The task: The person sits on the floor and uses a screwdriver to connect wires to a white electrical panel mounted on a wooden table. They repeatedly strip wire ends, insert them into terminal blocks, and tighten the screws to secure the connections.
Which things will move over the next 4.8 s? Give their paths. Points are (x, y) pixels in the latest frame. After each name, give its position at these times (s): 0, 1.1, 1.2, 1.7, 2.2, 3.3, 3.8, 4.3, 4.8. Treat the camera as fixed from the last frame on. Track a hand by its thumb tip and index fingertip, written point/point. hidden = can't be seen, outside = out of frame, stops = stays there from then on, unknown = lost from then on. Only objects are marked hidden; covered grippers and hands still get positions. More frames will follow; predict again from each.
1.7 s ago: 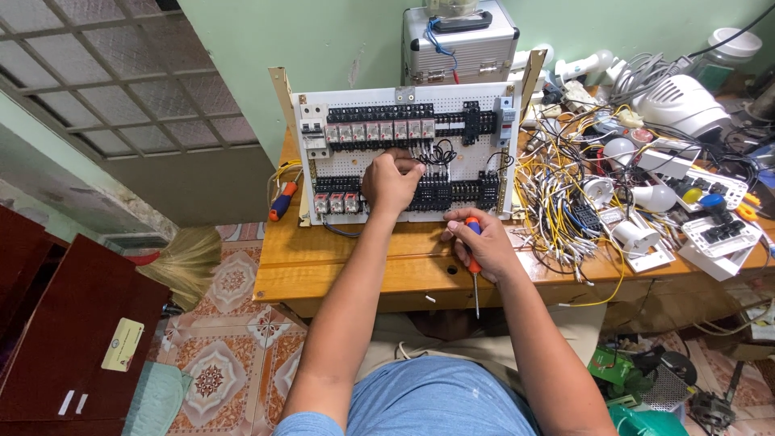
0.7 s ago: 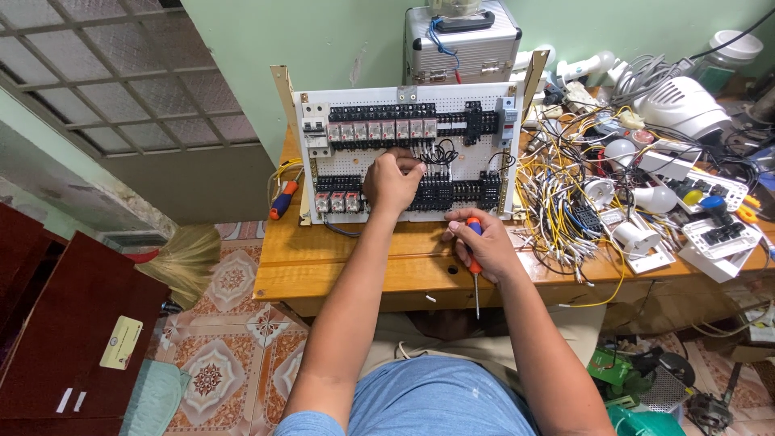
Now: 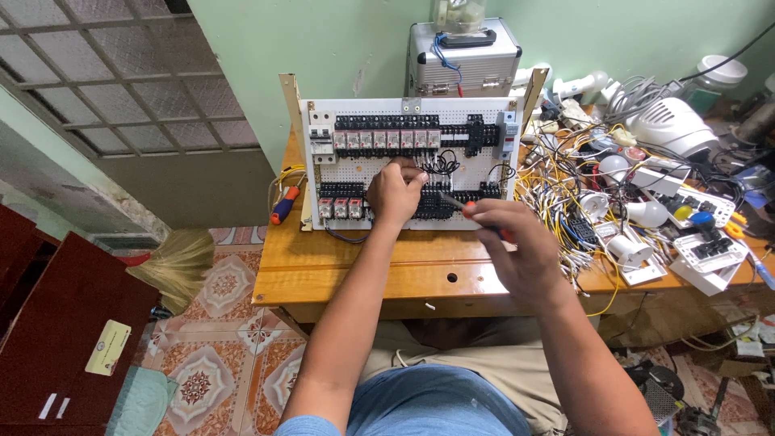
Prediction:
orange and blue screwdriver: (472, 210) (430, 198) (428, 199) (429, 192) (425, 197) hidden (484, 185) (475, 195) (469, 195)
right hand: (470, 226)/(470, 216) (426, 213)/(414, 189) (426, 217)/(411, 197) (431, 211)/(416, 187) (424, 220)/(412, 196) (427, 221)/(420, 206) (492, 199)/(483, 195) (482, 211)/(478, 207) (478, 208)/(474, 206)

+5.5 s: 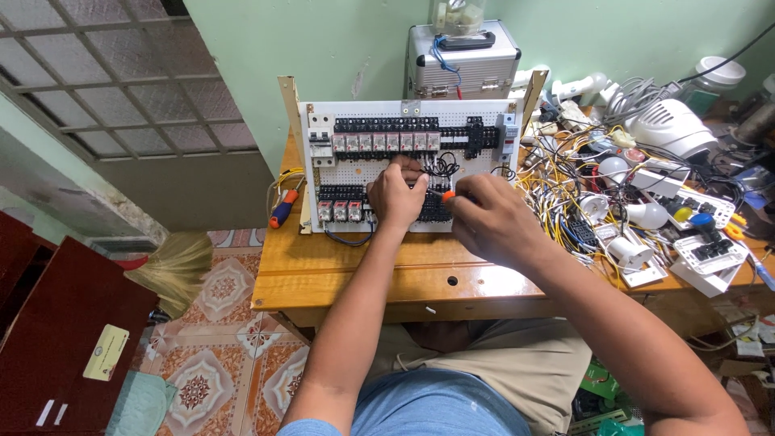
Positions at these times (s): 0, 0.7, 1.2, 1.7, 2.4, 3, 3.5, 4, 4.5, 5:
orange and blue screwdriver: (449, 196) (443, 198) (438, 199) (434, 197) (430, 206) (427, 214) (485, 219) (469, 250) stops
left hand: (425, 179)/(418, 171) (427, 180)/(417, 168) (427, 180)/(418, 169) (426, 181)/(418, 170) (425, 180)/(418, 168) (426, 180)/(416, 169) (419, 170)/(404, 173) (411, 171)/(402, 170) (419, 178)/(413, 168) (421, 176)/(417, 169)
right hand: (456, 213)/(454, 211) (437, 225)/(419, 191) (433, 227)/(419, 188) (438, 216)/(421, 189) (433, 218)/(427, 196) (418, 214)/(432, 208) (499, 205)/(504, 211) (482, 236)/(484, 239) stops

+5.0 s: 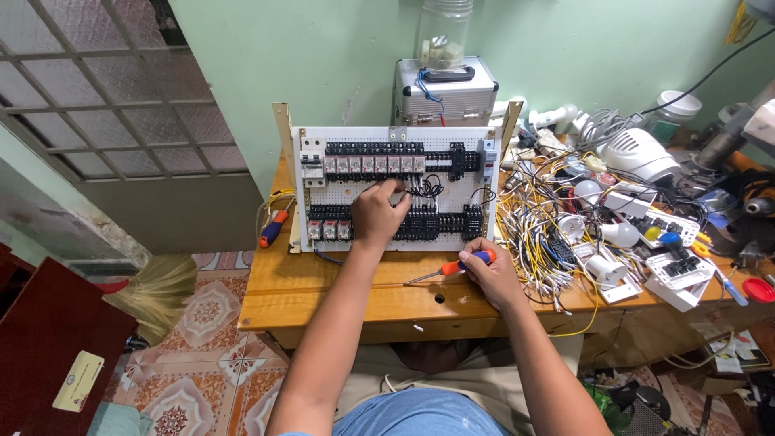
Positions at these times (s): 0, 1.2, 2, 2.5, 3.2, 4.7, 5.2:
orange and blue screwdriver: (449, 269) (449, 268) (451, 267) hidden hidden hidden (467, 262)
short black wire with white ends: hidden hidden hidden hidden hidden (567, 198) (548, 200)
left hand: (407, 197)/(403, 190) (402, 192)/(397, 190) (397, 193)/(400, 188) (559, 231)/(559, 220) (530, 232)/(527, 230) (561, 214)/(558, 210) (543, 203)/(551, 198)

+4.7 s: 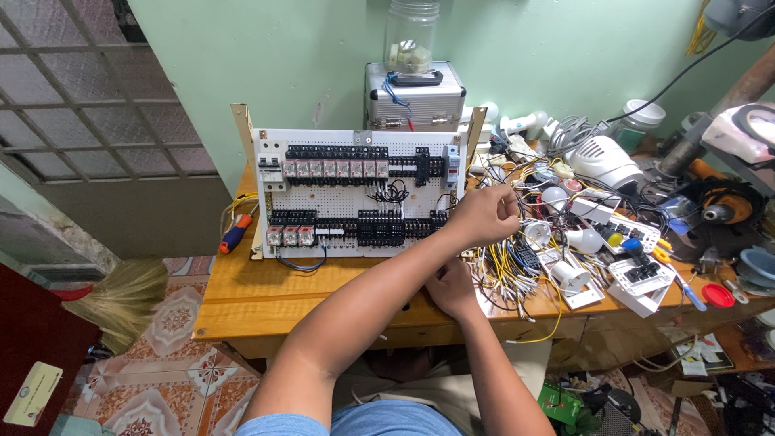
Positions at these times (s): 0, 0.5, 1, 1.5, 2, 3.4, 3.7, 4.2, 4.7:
orange and blue screwdriver: hidden (425, 269) (415, 272) (438, 302) (418, 313) (402, 308) stops
short black wire with white ends: (521, 206) (501, 208) (435, 210) (404, 256) (387, 250) (377, 260) (374, 258) (381, 263) (374, 257)
left hand: (514, 221)/(513, 218) (495, 210)/(504, 206) (429, 221)/(421, 212) (386, 262)/(386, 256) (373, 258)/(374, 254) (375, 273)/(385, 268) (377, 261)/(380, 265) (380, 267)/(381, 261) (369, 258)/(371, 252)
right hand: (429, 269)/(433, 274) (423, 265)/(425, 264) (426, 257)/(432, 255) (438, 246)/(430, 247) (409, 264)/(408, 263) (375, 272)/(386, 265) (378, 271)/(384, 264) (388, 259)/(392, 254) (380, 263)/(385, 262)

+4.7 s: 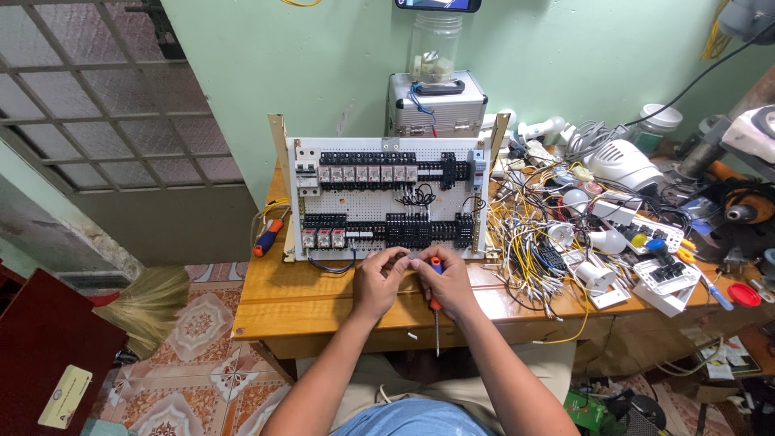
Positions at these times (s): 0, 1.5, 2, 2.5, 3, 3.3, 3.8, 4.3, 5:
left hand: (404, 257)/(406, 251) (403, 257)/(386, 241) (405, 258)/(396, 251) (416, 271)/(411, 262) (408, 260)/(405, 261) (416, 265)/(413, 270) (414, 270)/(413, 268) stops
right hand: (414, 261)/(418, 261) (409, 271)/(411, 267) (421, 275)/(421, 279) (415, 266)/(417, 268) (408, 273)/(413, 271) (421, 255)/(414, 250) (418, 259)/(415, 259) stops

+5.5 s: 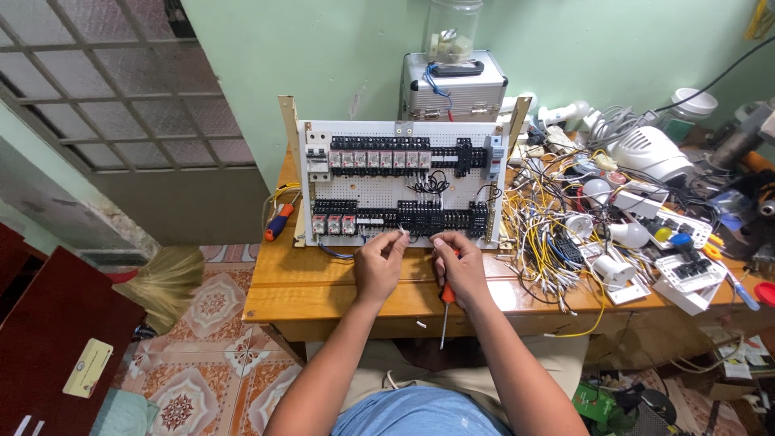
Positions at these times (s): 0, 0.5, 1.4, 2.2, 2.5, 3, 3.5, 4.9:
orange and blue screwdriver: (448, 296) (447, 299) (445, 299) (444, 299) (445, 301) (444, 300) (445, 300) (411, 191)
short black wire with white ends: (414, 237) (397, 184) (400, 189) (400, 195) stops
left hand: (405, 236)/(407, 237) (394, 183)/(391, 183) (395, 191)/(393, 195) (390, 204)/(389, 206) (393, 202)/(391, 209) (394, 191)/(392, 198) stops
right hand: (437, 241)/(432, 239) (433, 245)/(429, 246) (429, 247)/(428, 250) (426, 250)/(425, 250) (424, 250)/(423, 250) (424, 250)/(423, 251) (424, 251)/(424, 251) (414, 204)/(408, 202)

